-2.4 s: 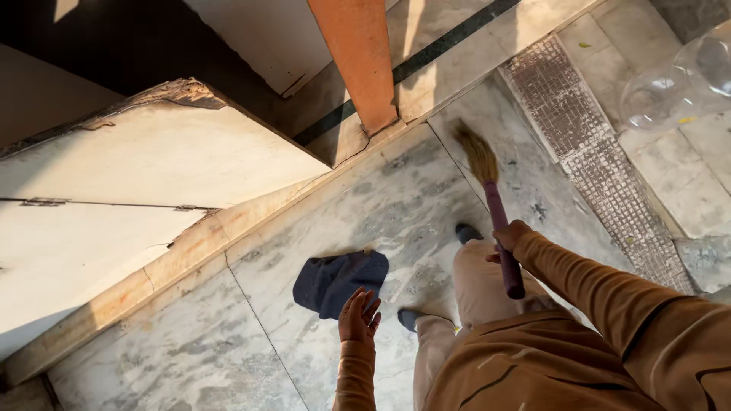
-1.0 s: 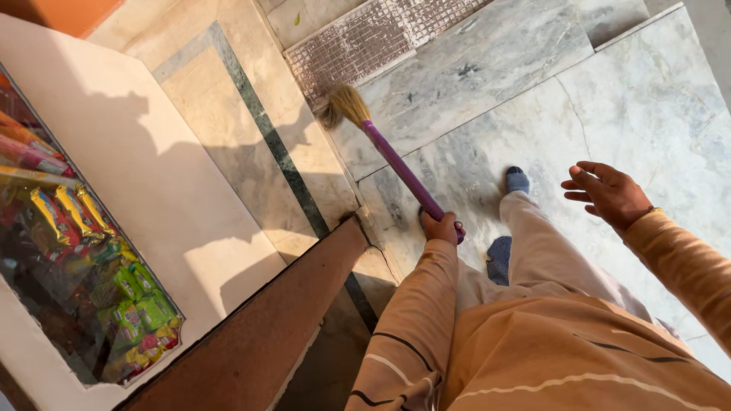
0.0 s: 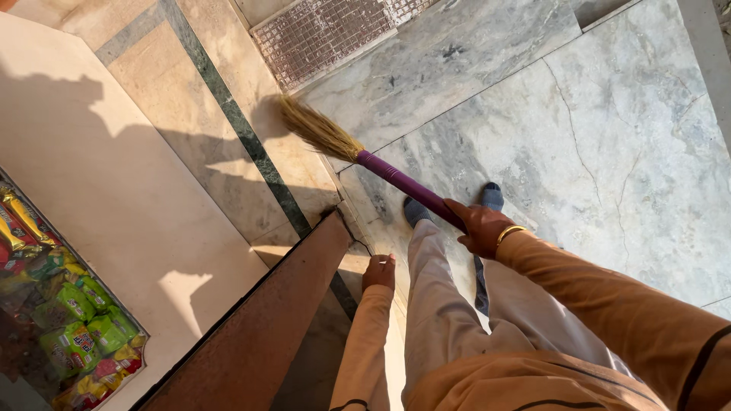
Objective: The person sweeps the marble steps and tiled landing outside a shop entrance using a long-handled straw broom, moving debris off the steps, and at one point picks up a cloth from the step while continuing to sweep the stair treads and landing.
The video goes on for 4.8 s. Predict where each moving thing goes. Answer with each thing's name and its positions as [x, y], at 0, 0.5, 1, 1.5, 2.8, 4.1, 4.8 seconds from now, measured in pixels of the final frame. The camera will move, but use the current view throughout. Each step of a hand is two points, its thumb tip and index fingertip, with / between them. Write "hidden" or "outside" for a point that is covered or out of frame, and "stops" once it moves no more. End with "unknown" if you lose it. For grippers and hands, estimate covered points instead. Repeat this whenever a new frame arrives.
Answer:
straw broom with purple handle: [383, 170] [396, 173] [381, 173] [391, 164] [392, 97] outside outside
left hand: [395, 249]/[388, 253] [398, 230]/[391, 227] [397, 256]/[390, 252] [405, 250]/[399, 245] [401, 153]/[394, 155] outside outside
right hand: [458, 242]/[443, 195] [427, 238]/[423, 193] [411, 229]/[407, 193] [420, 219]/[415, 187] [462, 167]/[434, 131] outside outside

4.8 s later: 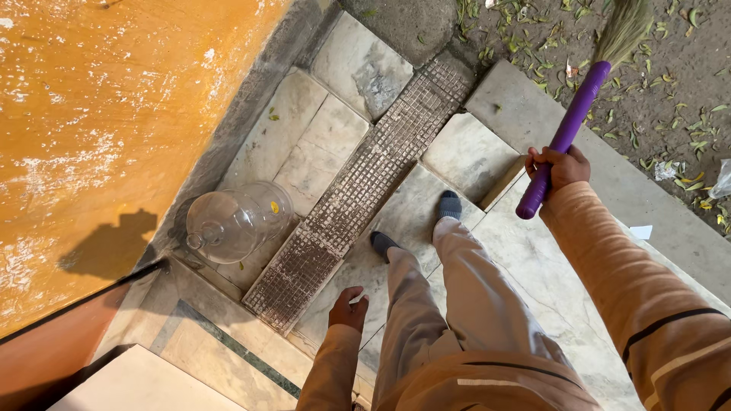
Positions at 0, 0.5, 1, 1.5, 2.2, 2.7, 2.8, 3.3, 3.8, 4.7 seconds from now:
straw broom with purple handle: [585, 97] [539, 174] [433, 84] [421, 134] [412, 130] [393, 204] [403, 204] [399, 208] [297, 266] [230, 344]
large clear plastic water jug: [238, 221] [238, 221] [238, 221] [238, 221] [238, 221] [232, 216] [235, 217] [259, 235] [258, 342] [215, 362]
left hand: [369, 290]/[362, 282] [389, 285]/[381, 275] [385, 292]/[377, 284] [393, 309]/[384, 302] [354, 272]/[341, 262] [236, 234]/[210, 221] [232, 233]/[203, 214] [258, 252]/[242, 247] [253, 358]/[237, 360] [207, 386]/[191, 389]
right hand: [534, 144]/[544, 137] [520, 194]/[519, 196] [483, 159]/[480, 112] [450, 191]/[458, 169] [482, 202]/[487, 158] [461, 259]/[463, 220] [473, 265]/[480, 225] [494, 277]/[491, 234] [351, 289]/[341, 260] [267, 341]/[270, 345]

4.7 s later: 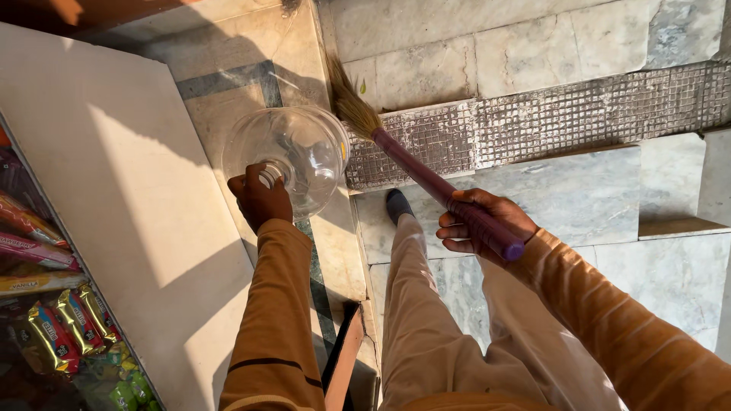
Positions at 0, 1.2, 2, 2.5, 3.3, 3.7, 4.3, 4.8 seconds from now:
straw broom with purple handle: [402, 158] [413, 58] [391, 59] [636, 0] [424, 121] [423, 119] [602, 113] [468, 167]
large clear plastic water jug: [287, 162] [277, 132] stops
left hand: [282, 180]/[264, 168] [298, 128]/[275, 93] [294, 144]/[263, 108] [328, 127]/[299, 95] [454, 141]/[448, 142] [412, 139]/[379, 117] [379, 169]/[354, 132] [389, 208]/[366, 171]
right hand: [466, 191]/[454, 198] [428, 24]/[435, 20] [388, 24]/[393, 18] outside [451, 209]/[461, 152] [451, 199]/[435, 143] [612, 204]/[610, 145] [520, 255]/[499, 214]

